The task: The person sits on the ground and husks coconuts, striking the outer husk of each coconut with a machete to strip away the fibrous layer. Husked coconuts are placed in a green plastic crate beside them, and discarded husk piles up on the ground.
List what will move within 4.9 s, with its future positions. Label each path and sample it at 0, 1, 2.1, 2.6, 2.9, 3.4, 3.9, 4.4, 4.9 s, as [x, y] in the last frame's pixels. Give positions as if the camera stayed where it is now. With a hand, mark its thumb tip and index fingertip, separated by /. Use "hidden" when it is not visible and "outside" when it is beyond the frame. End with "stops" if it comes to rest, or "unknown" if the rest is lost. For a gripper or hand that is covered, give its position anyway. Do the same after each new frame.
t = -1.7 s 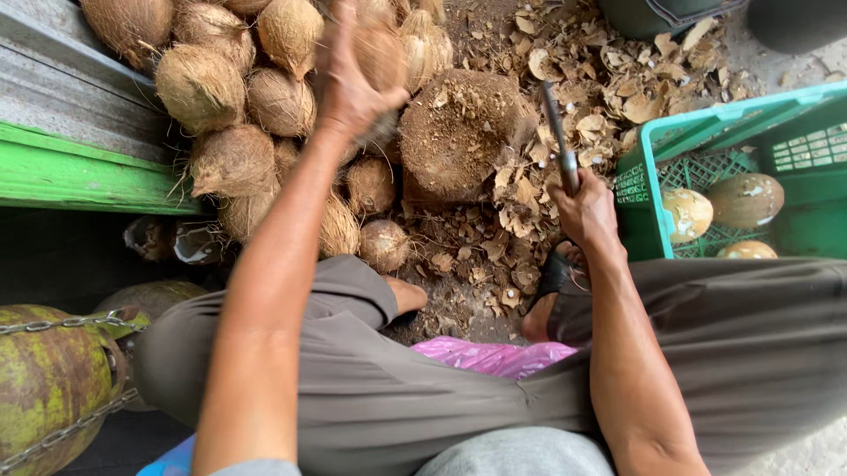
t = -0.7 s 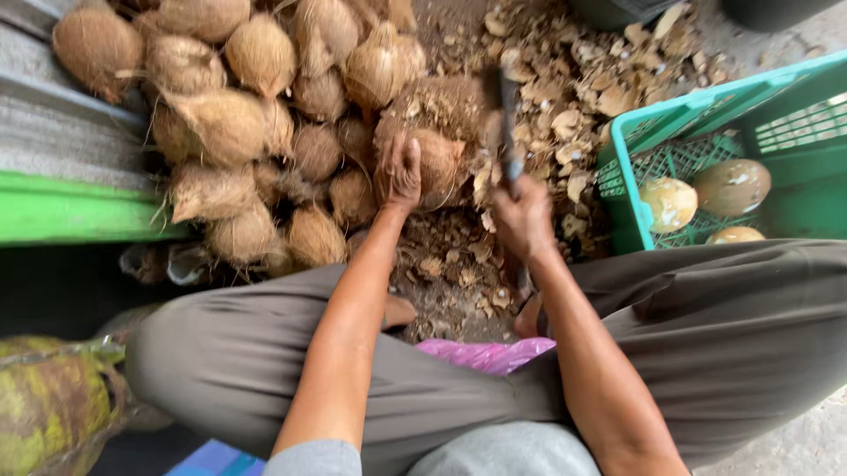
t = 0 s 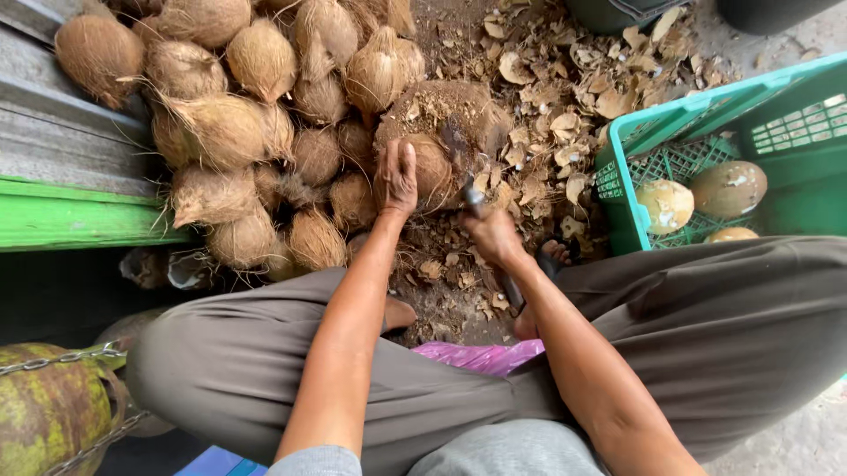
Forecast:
machete with dark blade: [472, 196] [508, 152] [449, 136] [516, 27] [515, 65] [515, 131] [487, 190] [475, 196] [475, 186]
brown coconut: [422, 172] [416, 162] [426, 178] [434, 188] [435, 183] [427, 169] stops
left hand: [405, 141]/[403, 137] [415, 131]/[386, 136] [433, 168]/[411, 150] [444, 196]/[418, 161] [448, 181]/[418, 149] [455, 179]/[409, 126] [406, 130]/[414, 142] [400, 136]/[409, 159] [402, 137]/[410, 155]
right hand: [471, 221]/[467, 224] [482, 181]/[495, 204] [469, 163]/[460, 129] [534, 37]/[532, 56] outside [507, 150]/[517, 148] [476, 212]/[491, 220] [466, 209]/[474, 221] [470, 207]/[471, 217]

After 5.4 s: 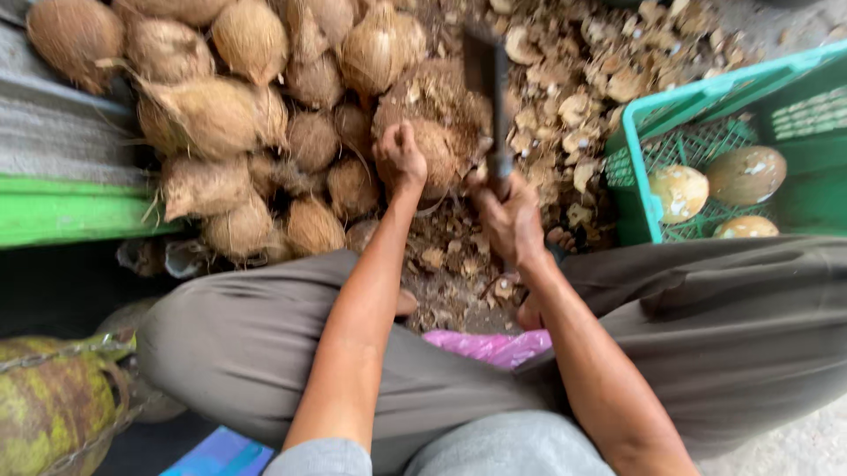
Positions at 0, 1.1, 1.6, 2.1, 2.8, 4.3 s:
machete with dark blade: [499, 156] [499, 150] [482, 164] [519, 137] [479, 161] [524, 142]
left hand: [403, 118]/[410, 135] [421, 126]/[398, 120] [391, 107]/[403, 133] [400, 111]/[409, 131] [408, 112]/[413, 128] [401, 113]/[411, 137]
right hand: [474, 185]/[479, 200] [483, 178]/[493, 195] [469, 188]/[471, 200] [482, 169]/[490, 195] [463, 185]/[470, 204] [481, 168]/[488, 194]

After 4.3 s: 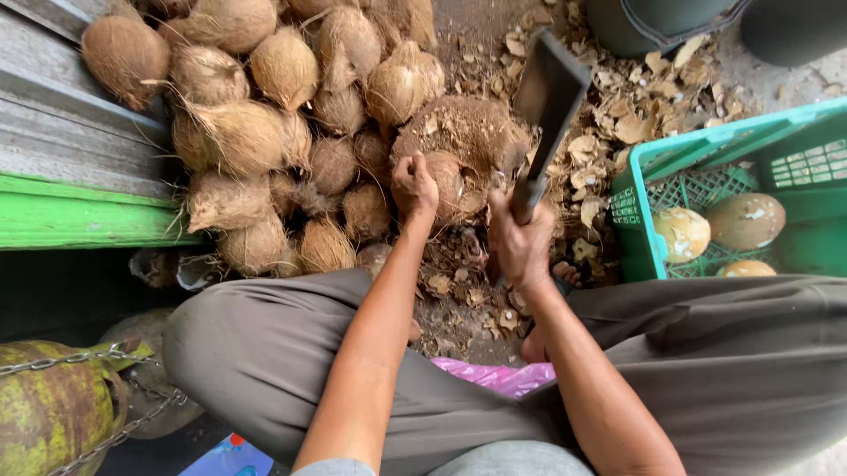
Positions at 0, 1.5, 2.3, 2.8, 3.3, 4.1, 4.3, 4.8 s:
machete with dark blade: [532, 178] [485, 203] [520, 175] [492, 194] [497, 198] [489, 197] [505, 180] [503, 184]
left hand: [415, 146]/[422, 169] [433, 147]/[424, 164] [419, 140]/[429, 162] [422, 141]/[431, 151] [428, 142]/[433, 149] [425, 136]/[430, 160] [423, 139]/[428, 164] [420, 144]/[429, 165]
right hand: [490, 201]/[496, 226] [475, 235]/[491, 252] [486, 205]/[494, 227] [473, 212]/[481, 226] [483, 220]/[493, 228] [478, 218]/[489, 236] [488, 209]/[499, 225] [480, 206]/[494, 231]

